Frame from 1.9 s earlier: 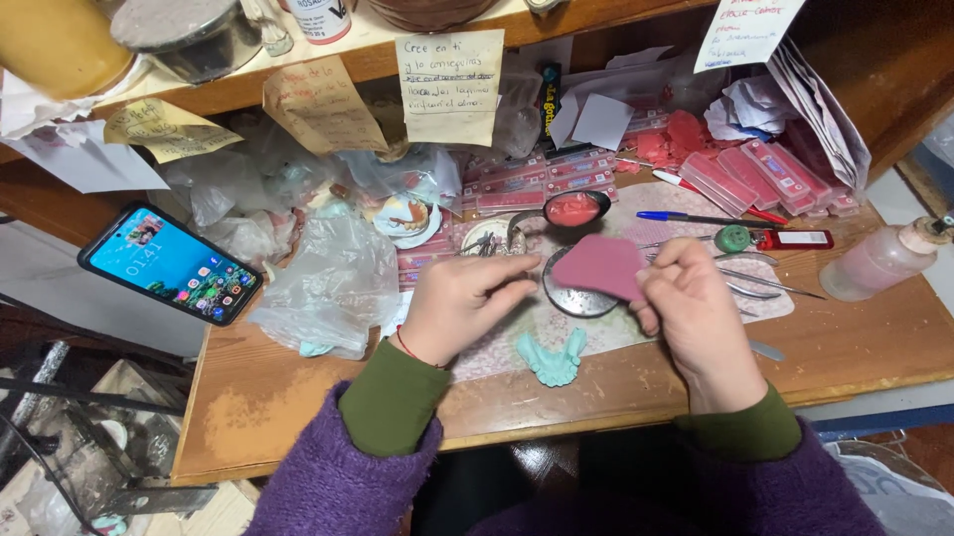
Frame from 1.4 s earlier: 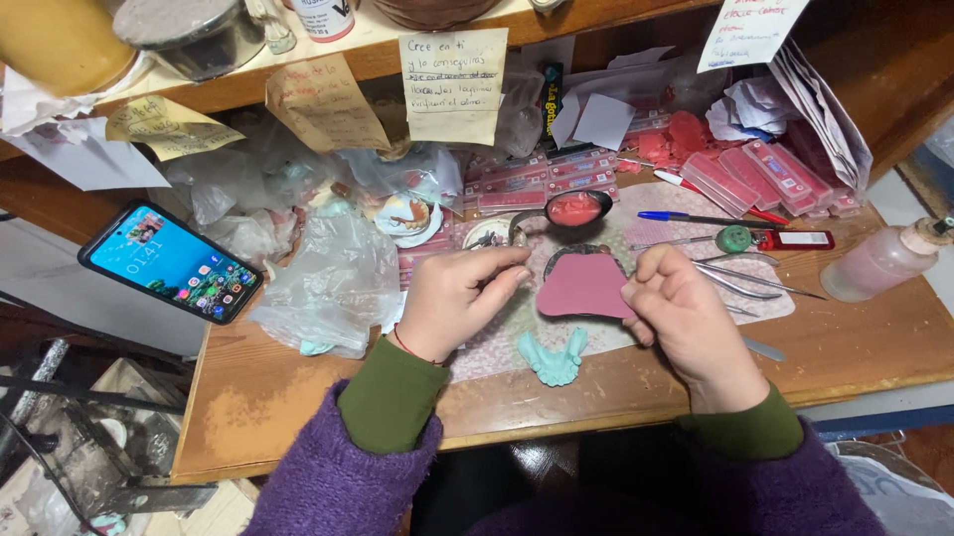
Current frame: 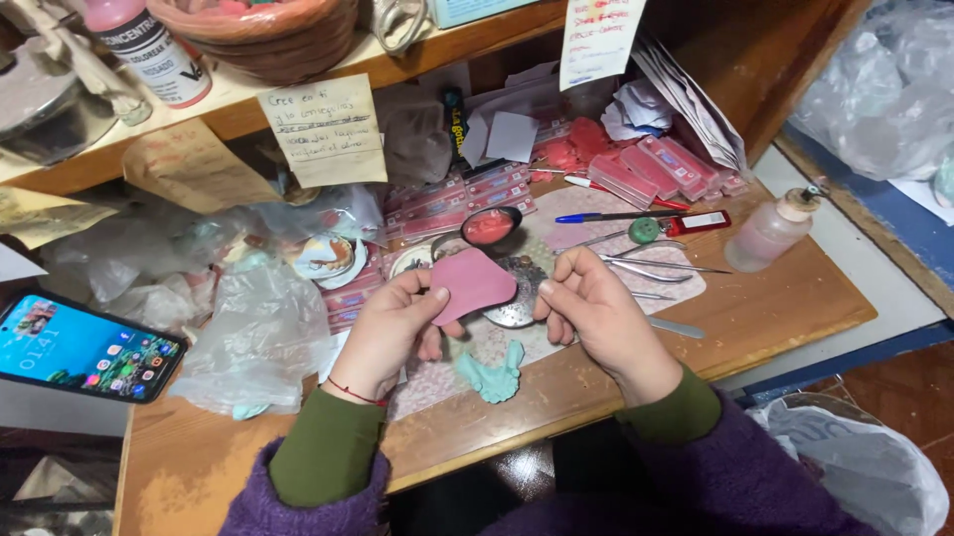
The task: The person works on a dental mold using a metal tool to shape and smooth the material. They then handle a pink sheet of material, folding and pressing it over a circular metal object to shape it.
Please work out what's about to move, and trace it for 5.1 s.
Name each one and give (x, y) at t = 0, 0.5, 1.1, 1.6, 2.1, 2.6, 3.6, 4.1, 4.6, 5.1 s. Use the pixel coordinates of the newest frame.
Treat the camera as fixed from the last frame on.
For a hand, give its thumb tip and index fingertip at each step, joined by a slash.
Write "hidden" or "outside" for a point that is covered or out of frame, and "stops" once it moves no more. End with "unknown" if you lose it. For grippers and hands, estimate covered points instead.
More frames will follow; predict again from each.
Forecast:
pink wax sheet: (473, 283) (477, 288) (512, 310) (520, 302) (542, 291) (536, 296) (484, 303) (505, 323) (506, 295) (536, 270)
left hand: (444, 291)/(454, 288) (445, 292)/(456, 289) (474, 325)/(488, 304) (466, 309)/(471, 284) (462, 309)/(464, 288) (465, 306)/(461, 300) (447, 295)/(452, 312) (470, 320)/(471, 333) (476, 314)/(463, 299) (478, 322)/(475, 302)
right hand: (546, 286)/(557, 282) (553, 279)/(563, 277) (542, 296)/(545, 283) (557, 281)/(568, 272) (577, 272)/(592, 263) (572, 276)/(587, 266) (556, 282)/(567, 278) (556, 282)/(566, 280) (558, 281)/(554, 273) (575, 267)/(589, 264)

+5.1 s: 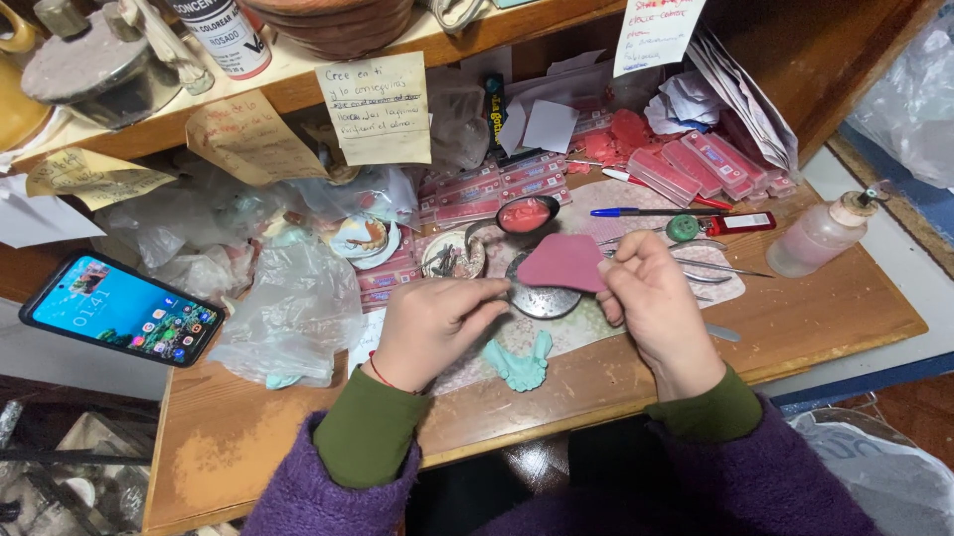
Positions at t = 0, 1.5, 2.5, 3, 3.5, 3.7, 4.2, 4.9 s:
pink wax sheet: (565, 262) (528, 303) (523, 293) (547, 301) (554, 281) (558, 280) (553, 282) (544, 276)
left hand: (506, 310)/(504, 290) (505, 302)/(516, 287) (497, 295)/(503, 278) (509, 308)/(518, 285) (501, 298)/(505, 274) (498, 296)/(492, 285) (492, 294)/(465, 293) (501, 300)/(497, 284)
right hand: (606, 261)/(621, 259) (565, 298)/(579, 293) (585, 275)/(590, 276) (578, 284)/(588, 274) (592, 271)/(601, 265) (599, 264)/(613, 261) (596, 266)/(609, 265) (587, 278)/(584, 265)

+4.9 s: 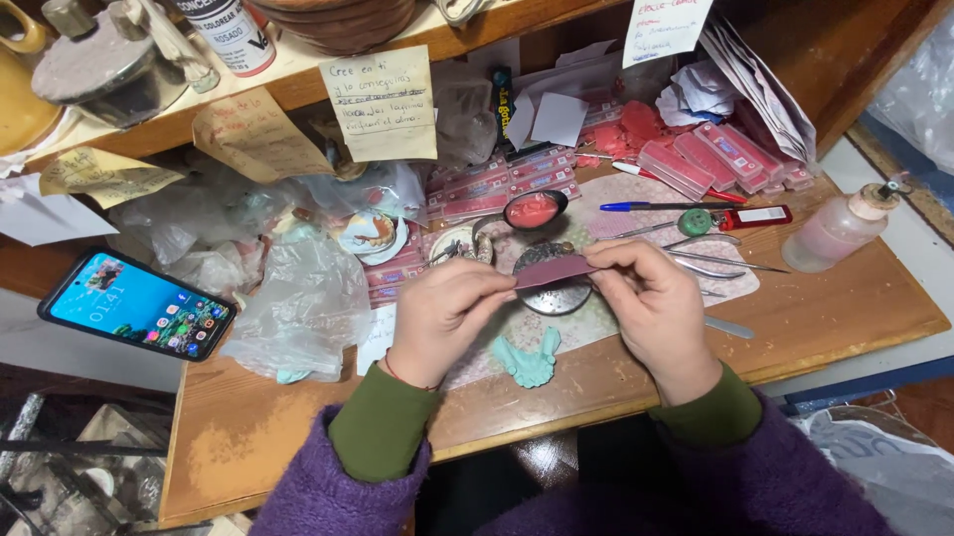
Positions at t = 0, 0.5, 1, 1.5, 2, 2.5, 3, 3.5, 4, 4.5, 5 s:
pink wax sheet: (553, 271) (560, 256) (529, 260) (531, 272) (551, 275) (566, 269) (534, 264) (535, 273) (535, 292) (531, 291) (528, 270)
left hand: (510, 296)/(505, 279) (522, 275)/(517, 268) (489, 272)/(486, 264) (488, 282)/(486, 272) (502, 290)/(499, 279) (520, 289)/(515, 281) (491, 279)/(487, 273) (492, 276)/(487, 265) (499, 279)/(484, 244) (496, 276)/(483, 250) (489, 274)/(467, 221)
right hand: (597, 273)/(593, 260) (601, 270)/(599, 263) (573, 287)/(579, 277) (574, 293)/(580, 284) (593, 285)/(603, 273) (606, 271)/(617, 261) (579, 284)/(581, 277) (576, 286)/(581, 275) (581, 268)/(599, 264) (576, 272)/(598, 265) (573, 280)/(572, 257)

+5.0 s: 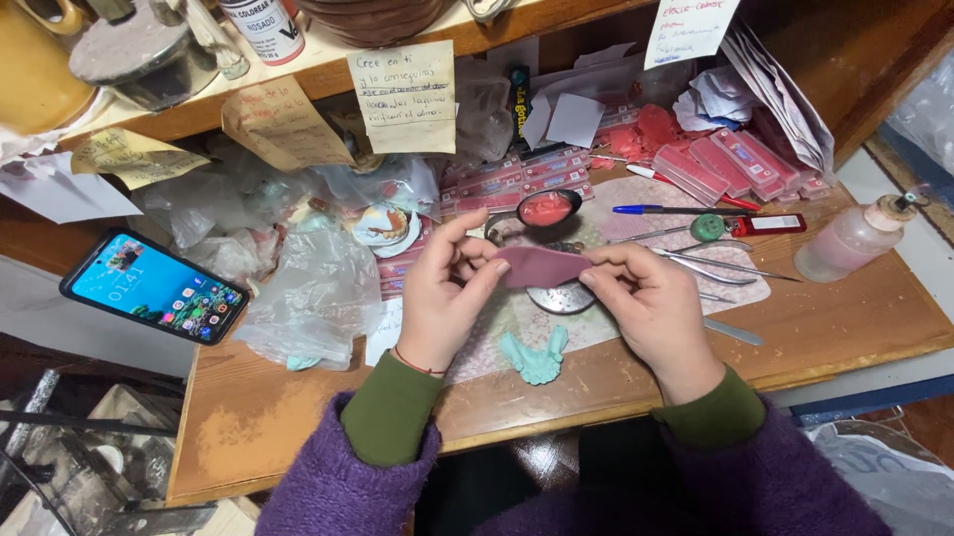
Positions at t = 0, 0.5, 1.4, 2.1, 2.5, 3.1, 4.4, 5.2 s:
pink wax sheet: (541, 266) (562, 265) (567, 253) (543, 259) (540, 268) (547, 284) (563, 267) (590, 262)
left hand: (502, 269)/(482, 216) (516, 278)/(514, 233) (524, 263)/(544, 223) (496, 263)/(508, 218) (498, 268)/(486, 219) (509, 273)/(482, 204) (520, 278)/(513, 238) (547, 287)/(564, 250)
right hand: (586, 277)/(586, 255) (609, 269)/(610, 257) (619, 267)/(615, 259) (588, 280)/(587, 267) (591, 282)/(591, 274) (595, 268)/(614, 254) (607, 272)/(610, 263) (635, 260)/(637, 254)

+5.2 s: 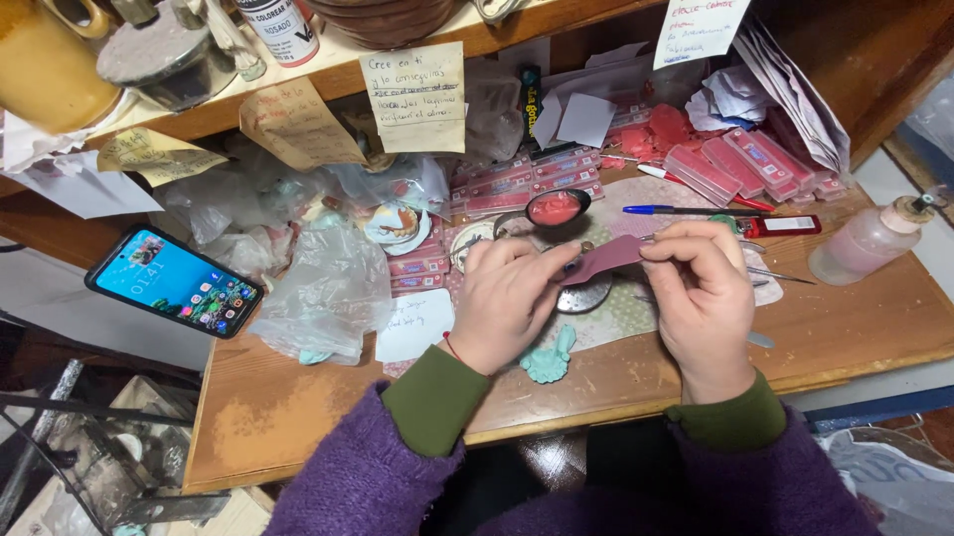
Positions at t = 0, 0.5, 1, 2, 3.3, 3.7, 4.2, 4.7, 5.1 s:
pink wax sheet: (602, 259) (578, 253) (559, 255) (557, 281) (568, 264) (580, 264) (604, 264) (584, 260) (562, 255)
left hand: (558, 283)/(575, 246) (531, 259)/(554, 222) (513, 256)/(525, 210) (521, 265)/(493, 197) (527, 273)/(523, 238) (528, 277)/(533, 239) (551, 282)/(568, 249) (531, 266)/(562, 230) (514, 252)/(535, 215)
right hand: (648, 257)/(650, 252) (624, 271)/(625, 264) (601, 279)/(603, 269) (605, 262)/(629, 253) (621, 270)/(621, 254) (634, 266)/(633, 250) (654, 266)/(654, 255) (628, 275)/(627, 265) (609, 278)/(605, 265)

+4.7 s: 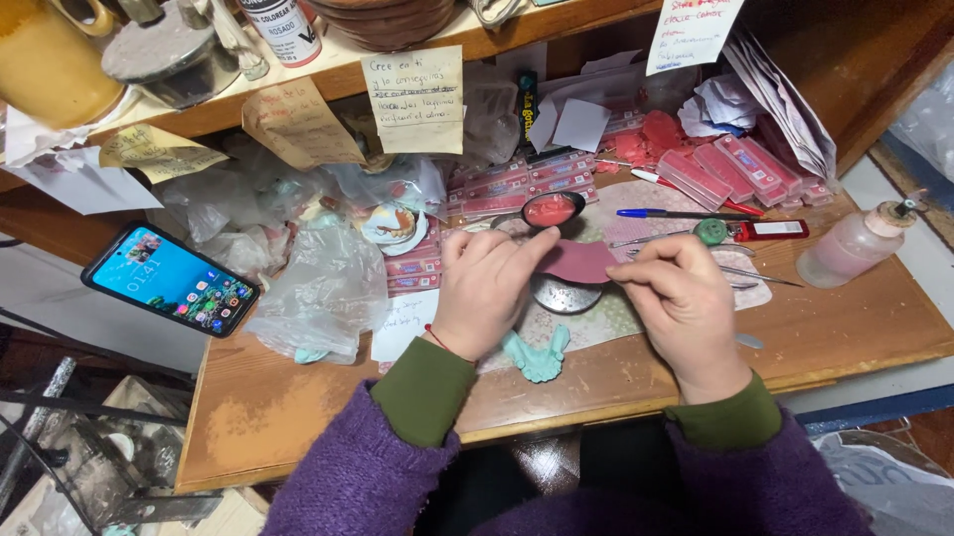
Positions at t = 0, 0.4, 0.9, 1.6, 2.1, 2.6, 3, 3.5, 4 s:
pink wax sheet: (577, 262) (556, 257) (545, 263) (545, 289) (538, 274) (543, 264) (569, 265) (586, 271) (565, 274)
left hand: (525, 268)/(556, 232) (509, 255)/(530, 218) (497, 262)/(486, 210) (509, 270)/(492, 211) (500, 263)/(486, 217) (502, 265)/(492, 227) (515, 274)/(514, 231) (539, 284)/(554, 253) (514, 275)/(527, 238)
right hand: (621, 278)/(619, 268) (602, 280)/(598, 267) (592, 273)/(595, 264) (587, 267)/(611, 257) (579, 281)/(583, 245) (595, 275)/(602, 266) (618, 268)/(623, 257) (631, 267)/(636, 259) (617, 283)/(617, 278)

